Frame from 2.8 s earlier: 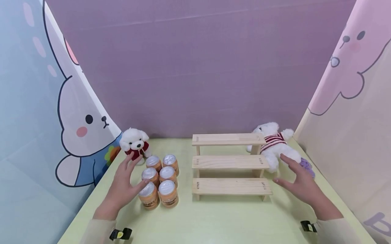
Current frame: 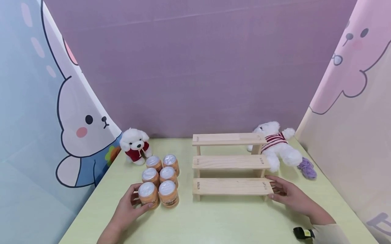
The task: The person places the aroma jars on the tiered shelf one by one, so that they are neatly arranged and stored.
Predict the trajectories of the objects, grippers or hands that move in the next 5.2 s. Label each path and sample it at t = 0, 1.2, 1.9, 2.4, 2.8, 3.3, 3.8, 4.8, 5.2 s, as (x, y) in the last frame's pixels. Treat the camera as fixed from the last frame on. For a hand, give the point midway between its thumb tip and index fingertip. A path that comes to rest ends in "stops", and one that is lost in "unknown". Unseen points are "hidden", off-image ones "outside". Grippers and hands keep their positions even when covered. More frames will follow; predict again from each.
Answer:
orange aroma jar with silver lid: (148, 195) (142, 193) (136, 179) (144, 164) (152, 156) (167, 147) (181, 142) (202, 133) (208, 132)
left hand: (148, 194) (141, 190) (134, 177) (141, 162) (150, 154) (164, 146) (179, 140) (201, 131) (208, 130)

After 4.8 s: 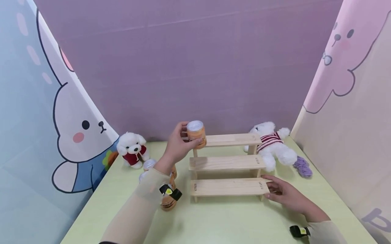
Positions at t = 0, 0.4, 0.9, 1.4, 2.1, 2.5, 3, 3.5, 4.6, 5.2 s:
orange aroma jar with silver lid: (197, 134) (204, 134) (208, 134) (213, 133) (226, 132) (233, 131) stops
left hand: (196, 132) (203, 132) (207, 132) (210, 133) (222, 135) (229, 134) (231, 133) (231, 133) (225, 134) (213, 139)

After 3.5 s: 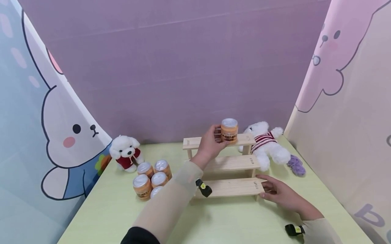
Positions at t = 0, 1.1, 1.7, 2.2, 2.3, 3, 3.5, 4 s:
left hand: (225, 134) (220, 135) (208, 140) (199, 148) (197, 150) (186, 169) (178, 182) (170, 189)

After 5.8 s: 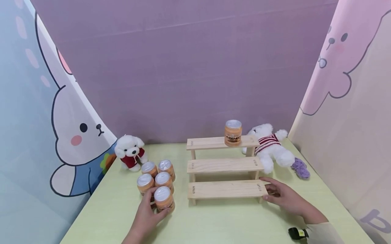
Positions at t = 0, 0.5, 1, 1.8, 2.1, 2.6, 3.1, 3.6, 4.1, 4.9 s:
orange aroma jar with silver lid: (164, 199) (165, 200) (164, 200) (163, 197) (164, 193) (166, 184) (170, 174) (172, 165) (174, 156) (180, 147)
left hand: (164, 199) (164, 198) (163, 198) (163, 194) (164, 190) (165, 182) (169, 172) (171, 162) (173, 154) (178, 146)

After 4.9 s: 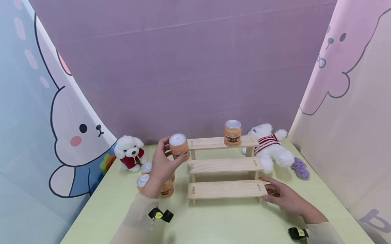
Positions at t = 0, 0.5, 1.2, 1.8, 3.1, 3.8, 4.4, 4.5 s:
orange aroma jar with silver lid: (180, 147) (185, 142) (191, 139) (197, 138) (206, 134) stops
left hand: (178, 146) (184, 141) (191, 137) (196, 136) (203, 135) stops

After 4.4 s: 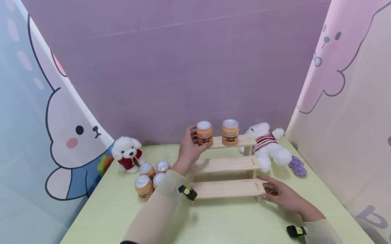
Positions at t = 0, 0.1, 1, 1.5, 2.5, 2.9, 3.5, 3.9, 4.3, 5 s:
left hand: (203, 134) (203, 134) (202, 134) (200, 134) (187, 143) (184, 151) (179, 164) (176, 173) (170, 179) (163, 182)

